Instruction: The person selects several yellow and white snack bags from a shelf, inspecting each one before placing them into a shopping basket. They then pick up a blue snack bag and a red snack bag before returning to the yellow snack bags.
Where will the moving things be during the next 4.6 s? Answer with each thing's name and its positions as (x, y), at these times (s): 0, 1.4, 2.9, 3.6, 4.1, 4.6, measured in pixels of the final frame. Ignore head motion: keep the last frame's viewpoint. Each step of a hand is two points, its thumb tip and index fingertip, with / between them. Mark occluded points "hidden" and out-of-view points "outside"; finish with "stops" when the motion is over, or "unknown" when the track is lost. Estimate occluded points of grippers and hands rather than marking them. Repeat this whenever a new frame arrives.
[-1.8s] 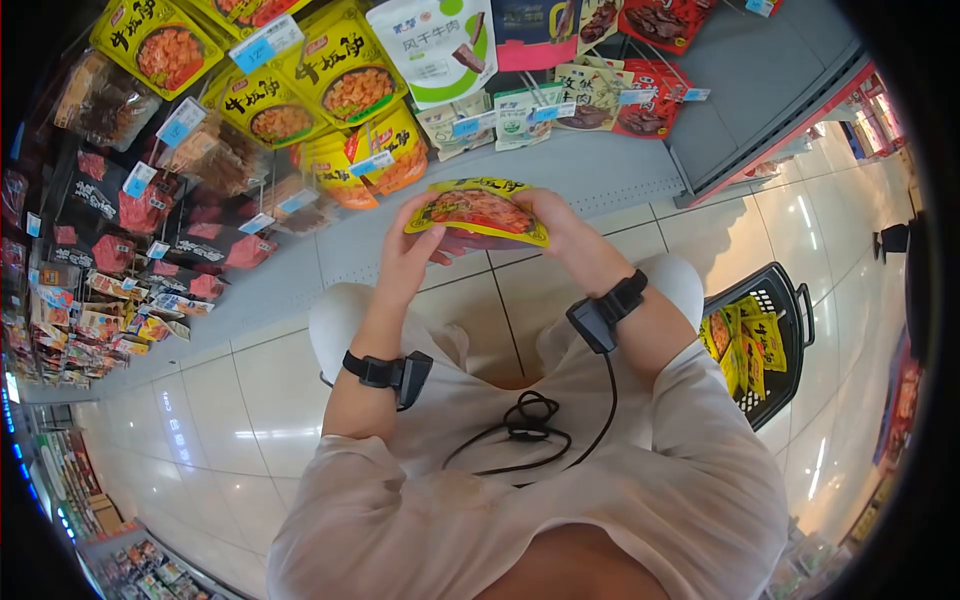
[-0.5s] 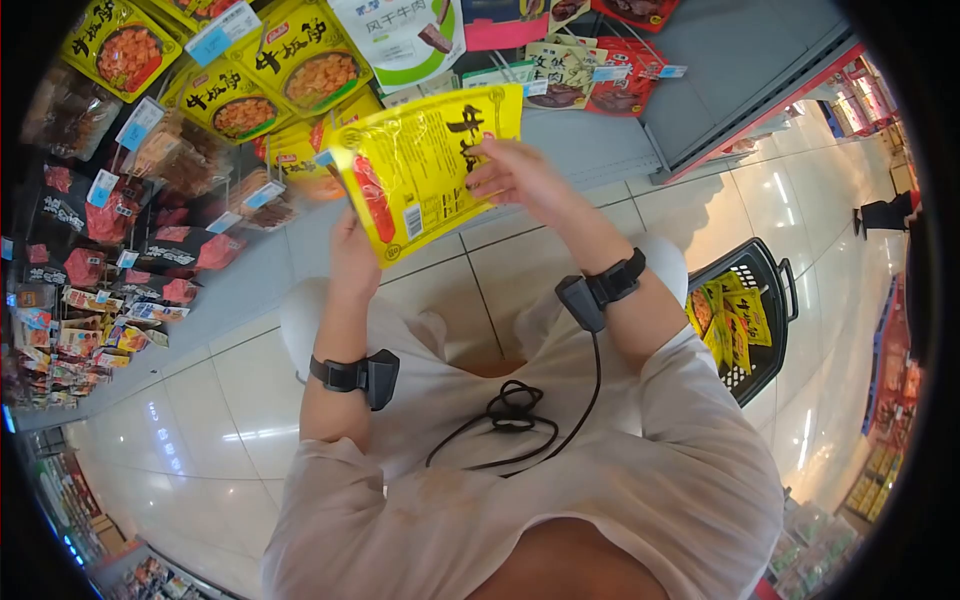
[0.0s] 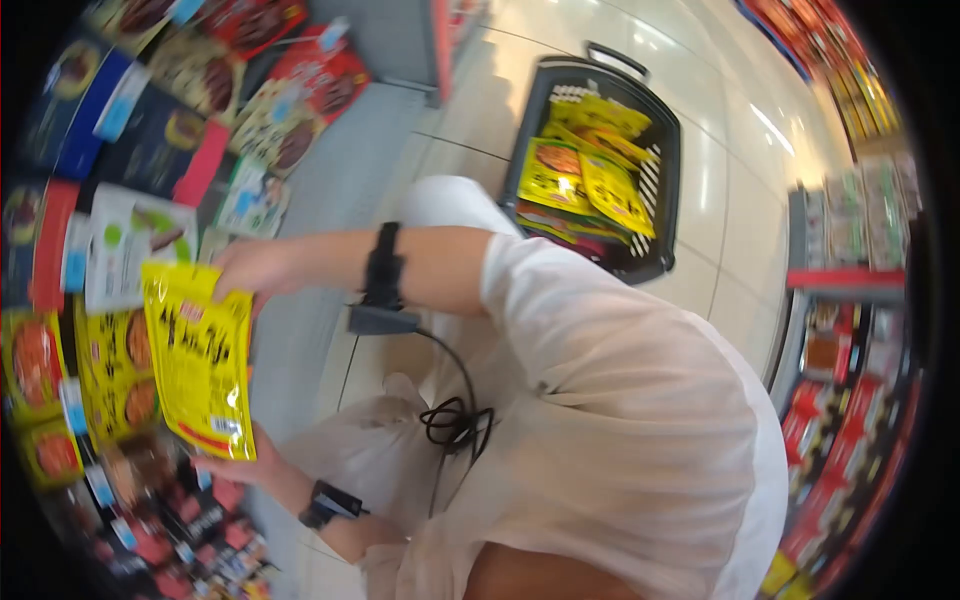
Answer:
yellow beef tendon snack bag: (199, 360) (587, 241) hidden hidden hidden hidden
left hand: (196, 447)/(191, 412) (287, 373)/(287, 363) (151, 485)/(142, 475) (35, 435)/(44, 458) (57, 436)/(51, 445) unknown
right hand: (214, 296)/(207, 299) (606, 231)/(592, 228) (328, 410)/(317, 402) (322, 380)/(318, 371) (331, 365)/(327, 358) (356, 341)/(356, 329)

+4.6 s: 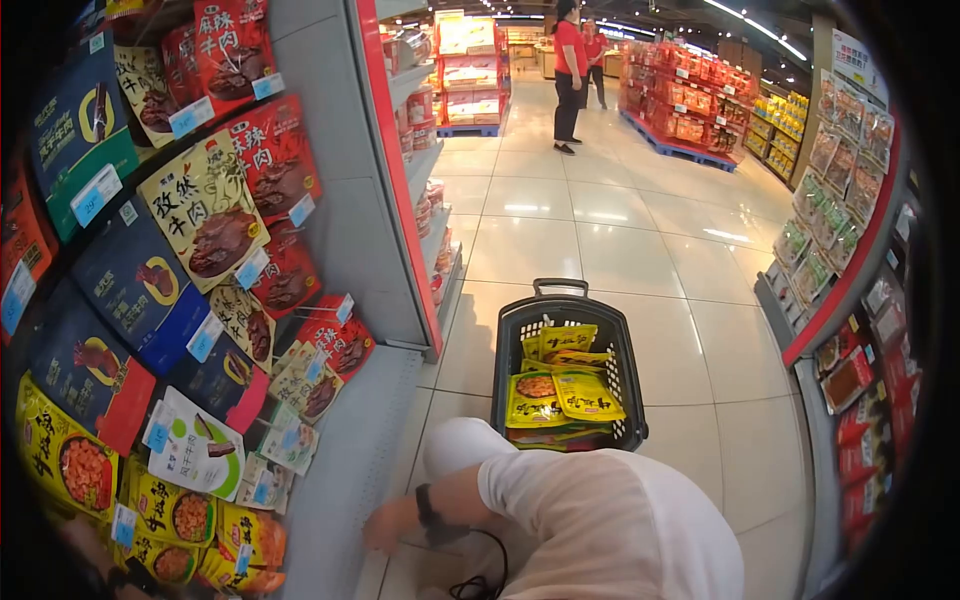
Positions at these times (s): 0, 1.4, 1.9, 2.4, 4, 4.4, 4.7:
yellow beef tendon snack bag: hidden hidden hidden (269, 561) hidden (329, 548) (317, 541)
right hand: (388, 549)/(387, 541) (373, 569)/(366, 562) (368, 570)/(356, 565) (290, 552)/(283, 556) unknown

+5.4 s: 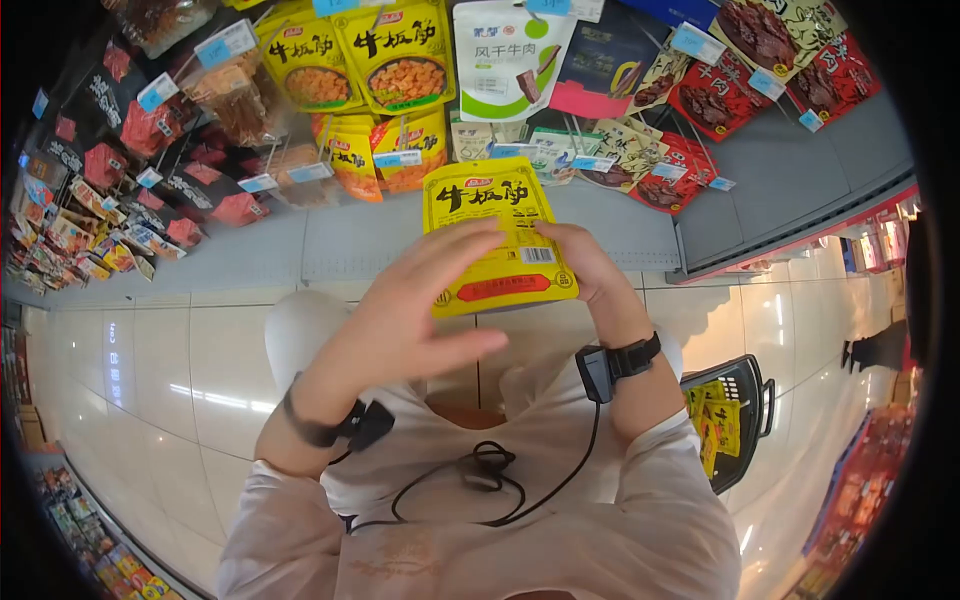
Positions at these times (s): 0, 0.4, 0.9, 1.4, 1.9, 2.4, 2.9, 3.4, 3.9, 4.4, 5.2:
yellow beef tendon snack bag: (497, 235) (495, 245) (484, 257) (487, 271) (477, 254) (487, 253) (485, 256) (472, 262) (486, 294) (474, 213) (494, 202)
left hand: (491, 343)/(504, 248) (457, 294)/(466, 239) (444, 273)/(453, 247) (421, 237)/(436, 225) (426, 247)/(436, 239) (432, 265)/(444, 254) unknown
right hand: (535, 225)/(514, 232) (535, 231)/(512, 237) (538, 215)/(539, 237) (530, 228)/(517, 236) (497, 286)/(499, 249) (514, 270)/(532, 241) (505, 281)/(516, 252) (506, 270)/(513, 254) (496, 277)/(505, 273) (576, 197)/(591, 175) (510, 281)/(503, 237)

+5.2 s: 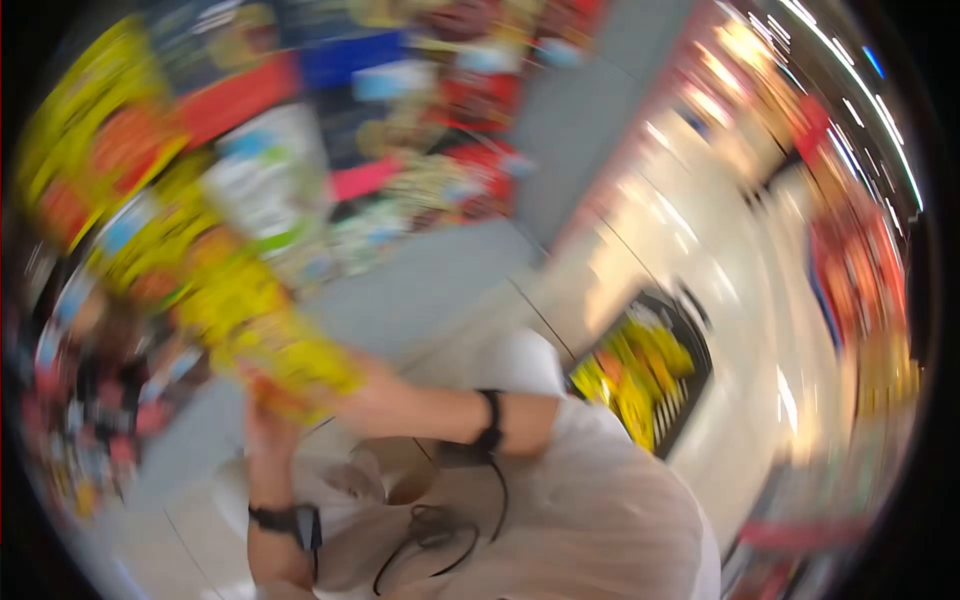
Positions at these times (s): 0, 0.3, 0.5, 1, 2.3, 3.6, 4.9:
yellow beef tendon snack bag: (278, 342) (278, 333) (445, 239) (650, 380) (603, 384) (617, 375) (617, 375)
blue jerky bag with red bottom: (218, 63) (218, 63) (218, 63) (218, 63) (218, 63) (218, 63) (215, 43)
left hand: (247, 395)/(264, 361) (258, 382)/(281, 357) (303, 374)/(330, 365) (345, 369)/(361, 370) (366, 401)/(370, 392) (215, 332)/(198, 306) (221, 48)/(216, 47)
right hand: (316, 394)/(297, 364) (309, 379)/(302, 358) (446, 337)/(434, 309) (661, 397)/(659, 384) (595, 406)/(604, 397) (354, 430)/(353, 415) (343, 405)/(340, 390)

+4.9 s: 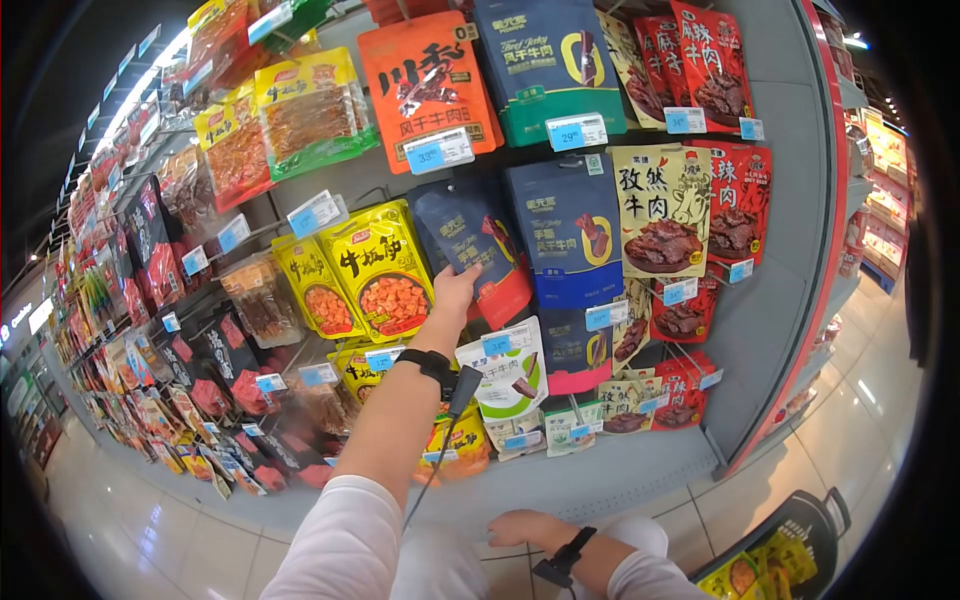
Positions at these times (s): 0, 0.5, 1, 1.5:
left hand: (478, 264)/(474, 259) (442, 266)/(442, 274) (368, 293)/(345, 297) (377, 297)/(376, 294)
right hand: (494, 544)/(497, 534) (498, 542)/(502, 534) (501, 546)/(504, 536) (509, 554)/(515, 544)

